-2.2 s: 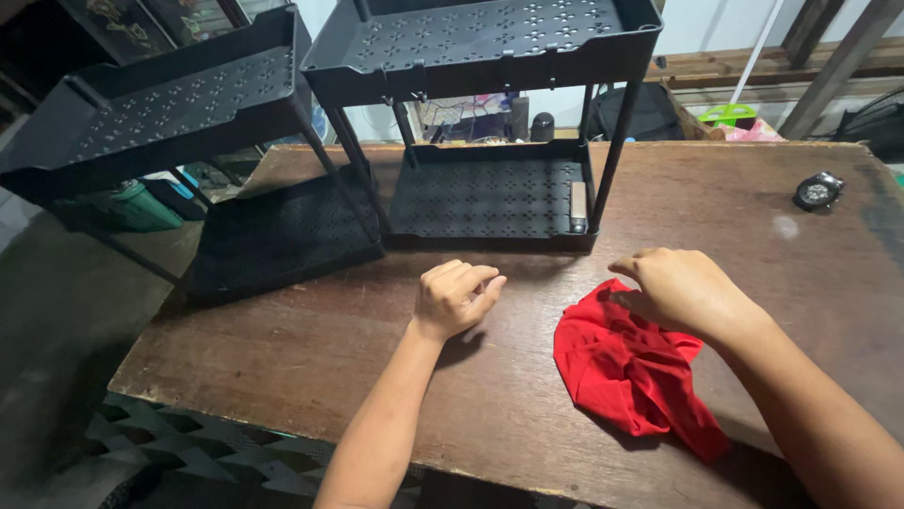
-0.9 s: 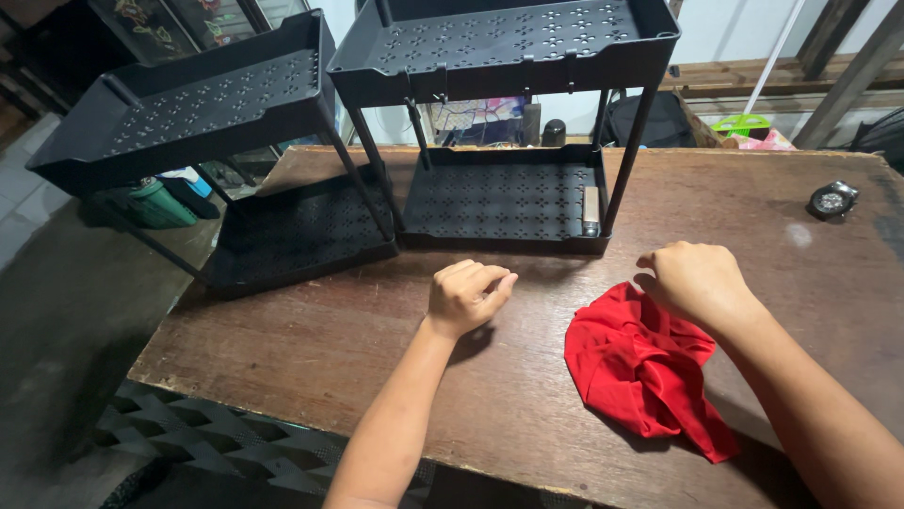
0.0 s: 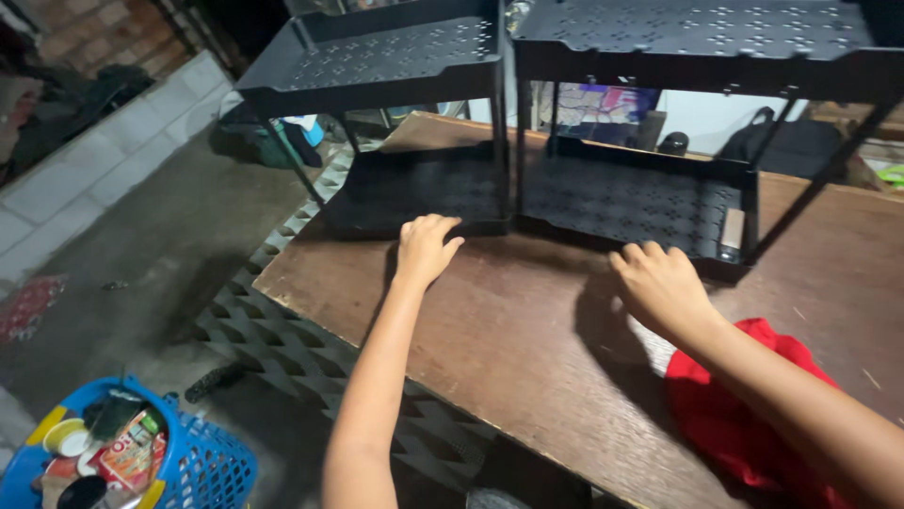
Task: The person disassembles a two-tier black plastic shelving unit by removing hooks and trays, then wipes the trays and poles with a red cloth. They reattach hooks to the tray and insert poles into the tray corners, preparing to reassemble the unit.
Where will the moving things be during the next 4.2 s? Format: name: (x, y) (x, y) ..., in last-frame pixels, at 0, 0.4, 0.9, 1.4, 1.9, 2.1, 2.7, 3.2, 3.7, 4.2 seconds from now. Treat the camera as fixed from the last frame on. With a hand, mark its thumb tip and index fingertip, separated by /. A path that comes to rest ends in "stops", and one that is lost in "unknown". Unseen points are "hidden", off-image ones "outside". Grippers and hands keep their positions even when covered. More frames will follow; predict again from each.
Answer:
black two-tier shelving unit: (395, 124) (389, 124) (388, 109) (398, 106) stops
black perforated tray: (713, 37) (713, 37) (713, 37) (713, 37) (692, 44) (683, 54) stops
black tray with four poles: (636, 205) (636, 205) (636, 205) (636, 205) (629, 211) (625, 220) (653, 229) stops
small black hook: (794, 82) (794, 82) (794, 82) (794, 82) (794, 82) (794, 82) (794, 82) (809, 99) (809, 101) (849, 70)
left hand: (460, 239)/(457, 219) (452, 224)/(457, 218) (459, 193)/(464, 192) (483, 206)/(482, 190) (517, 230)/(509, 217) (512, 240)/(504, 228) (721, 174)/(741, 83) (755, 128)/(772, 62) (755, 131)/(772, 66) (759, 131)/(777, 59)
right hand: (629, 287)/(624, 267) (543, 224)/(558, 226) (539, 234)/(543, 231) (562, 265)/(551, 224) (687, 291)/(674, 257) (691, 301)/(677, 263) (793, 156)/(872, 33) (780, 137)/(806, 59) (776, 135)/(805, 67) (798, 124)/(863, 34)

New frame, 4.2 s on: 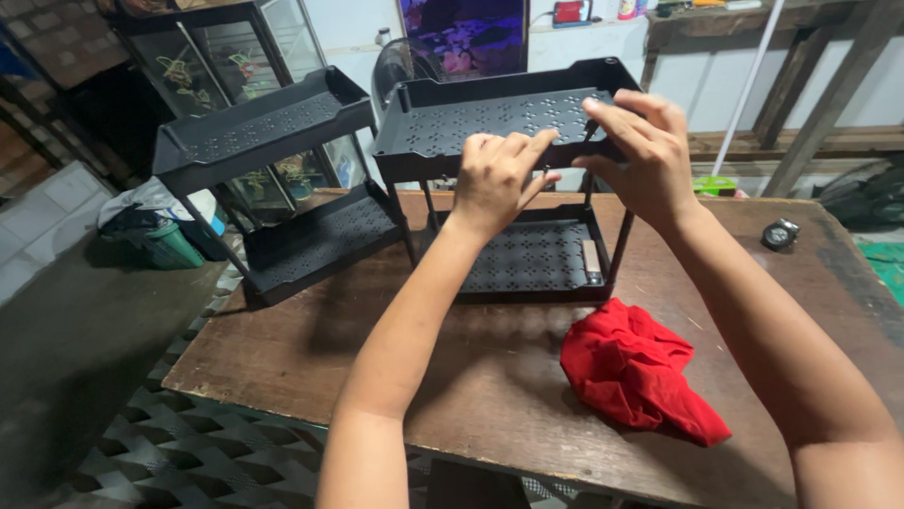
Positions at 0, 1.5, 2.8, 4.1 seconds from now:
small black hook: (590, 130) (806, 324) (818, 314) (818, 314)
small black hook: (545, 161) hidden (542, 164) (823, 286)
left hand: (559, 174)/(554, 125) (793, 335)/(804, 314) (507, 176)/(515, 141) (686, 302)/(712, 278)
right hand: (580, 166)/(593, 107) (814, 341)/(825, 318) (529, 186)/(526, 138) (807, 288)/(824, 257)

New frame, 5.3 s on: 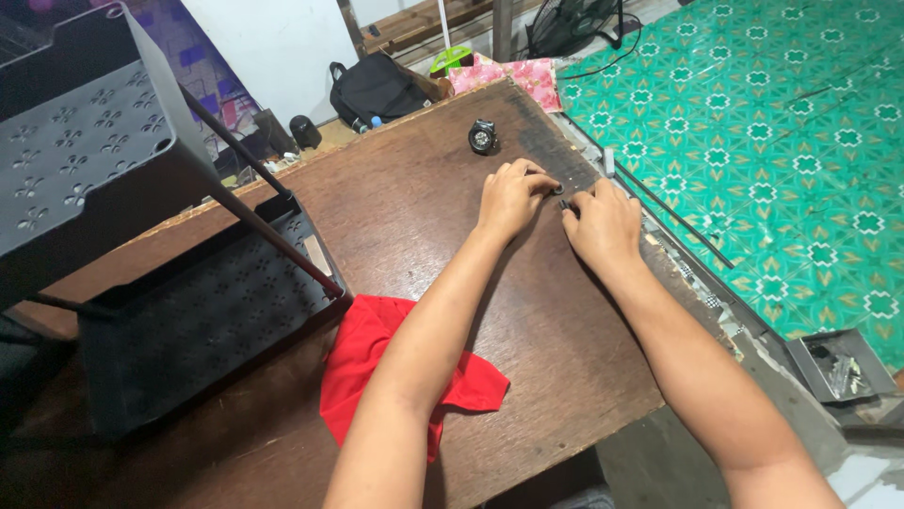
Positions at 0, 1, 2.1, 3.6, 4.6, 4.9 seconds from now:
small black hook: hidden hidden outside (413, 225) (580, 218) (580, 218)
left hand: (547, 192)/(555, 187) (526, 221)/(536, 212) outside (372, 296)/(365, 249) (552, 230)/(547, 212) (552, 228)/(548, 206)
right hand: (566, 214)/(574, 206) (543, 201)/(551, 204) outside (426, 228)/(413, 199) (575, 224)/(583, 214) (579, 225)/(588, 209)

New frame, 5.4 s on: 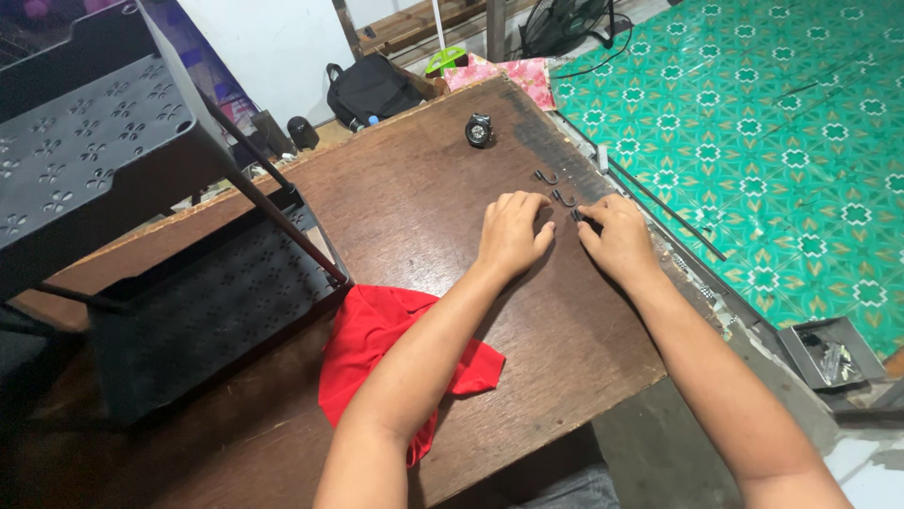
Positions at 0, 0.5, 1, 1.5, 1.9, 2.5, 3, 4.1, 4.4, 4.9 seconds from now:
small black hook: hidden hidden hidden hidden hidden outside outside (605, 231) (608, 227) (600, 234)
left hand: (552, 226)/(547, 205) (552, 227)/(547, 206) (547, 227)/(540, 198) (367, 294)/(362, 272) outside outside outside (563, 218)/(564, 207) (556, 230)/(552, 210) (557, 234)/(555, 211)
right hand: (580, 224)/(581, 211) (581, 223)/(583, 210) (591, 217)/(593, 200) (419, 259)/(410, 249) outside outside outside (602, 237)/(606, 221) (605, 238)/(612, 213) (605, 237)/(613, 215)

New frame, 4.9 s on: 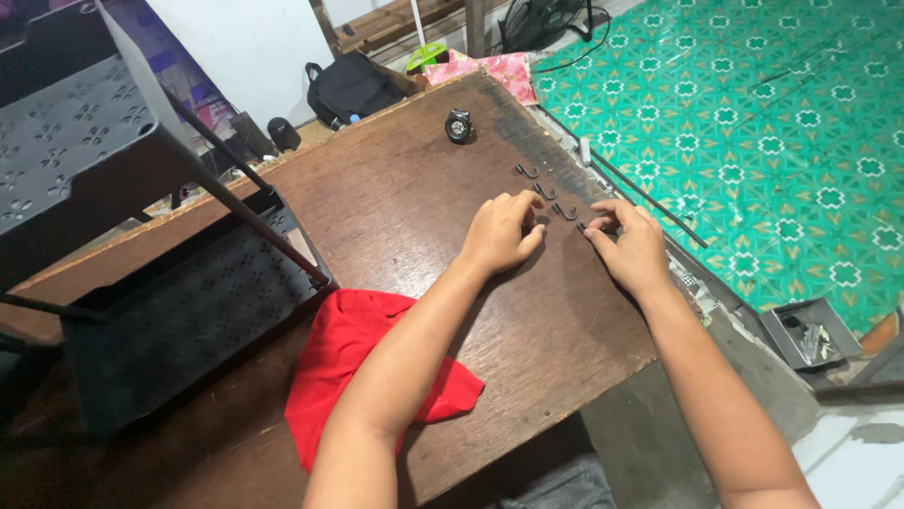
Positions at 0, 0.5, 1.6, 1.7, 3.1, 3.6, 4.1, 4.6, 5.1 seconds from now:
black perforated tray: (49, 134) (49, 134) outside outside outside (76, 165) (65, 167) (134, 109) (138, 82)
black tray with four poles: (191, 314) (191, 314) (205, 316) (201, 321) (178, 356) (230, 321) (230, 324) (258, 270) (257, 254)
left hand: (542, 230)/(540, 208) (537, 232)/(534, 217) (170, 217)/(94, 161) (166, 228)/(93, 179) (123, 332)/(33, 293) outside outside (51, 251)/outside (161, 301)/(109, 295)
right hand: (590, 232)/(597, 210) (591, 227)/(598, 208) (235, 229)/(215, 209) (230, 229)/(208, 219) (273, 140)/(257, 119) (257, 150)/(243, 146) (260, 165)/(241, 146) (223, 407)/(205, 363) (307, 291)/(283, 263)

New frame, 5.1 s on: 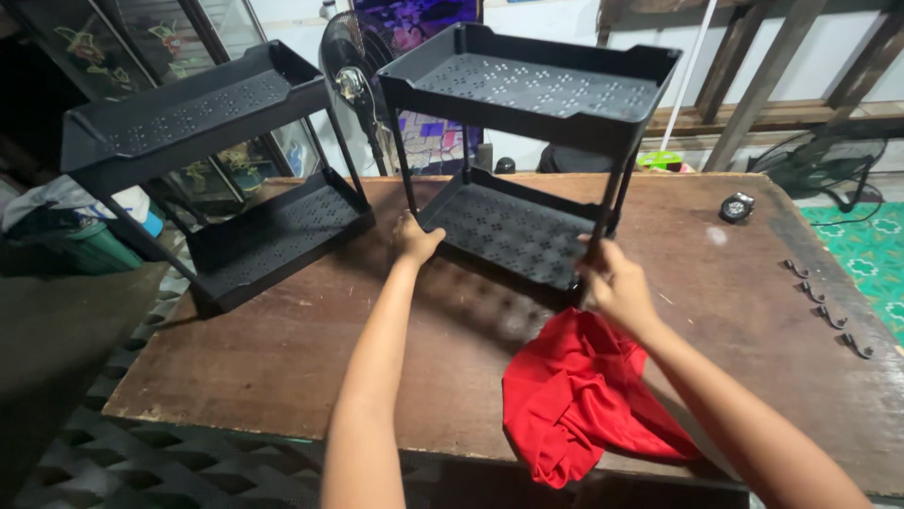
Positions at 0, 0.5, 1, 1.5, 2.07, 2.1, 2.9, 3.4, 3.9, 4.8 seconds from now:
black perforated tray: (530, 88) (556, 85) (566, 90) (562, 87) (564, 89) (563, 89) (559, 97) (552, 96) (609, 143) (639, 282)
black tray with four poles: (511, 235) (527, 229) (530, 242) (522, 239) (524, 243) (523, 242) (518, 252) (518, 250) (517, 239) (509, 200)
left hand: (443, 231)/(414, 210) (472, 282)/(435, 266) (454, 165)/(463, 158) (454, 169)/(459, 162) (417, 156)/(442, 160) (415, 152)/(433, 154) (408, 134)/(419, 127) (419, 134)/(417, 122) (512, 329)/(491, 280) (464, 257)/(450, 227)
right hand: (589, 271)/(586, 241) (629, 201)/(679, 149) (494, 168)/(481, 97) (484, 157)/(469, 115) (494, 160)/(477, 119) (496, 160)/(478, 119) (520, 187)/(528, 132) (540, 170)/(538, 135) (629, 160)/(645, 126) (601, 371)/(598, 366)

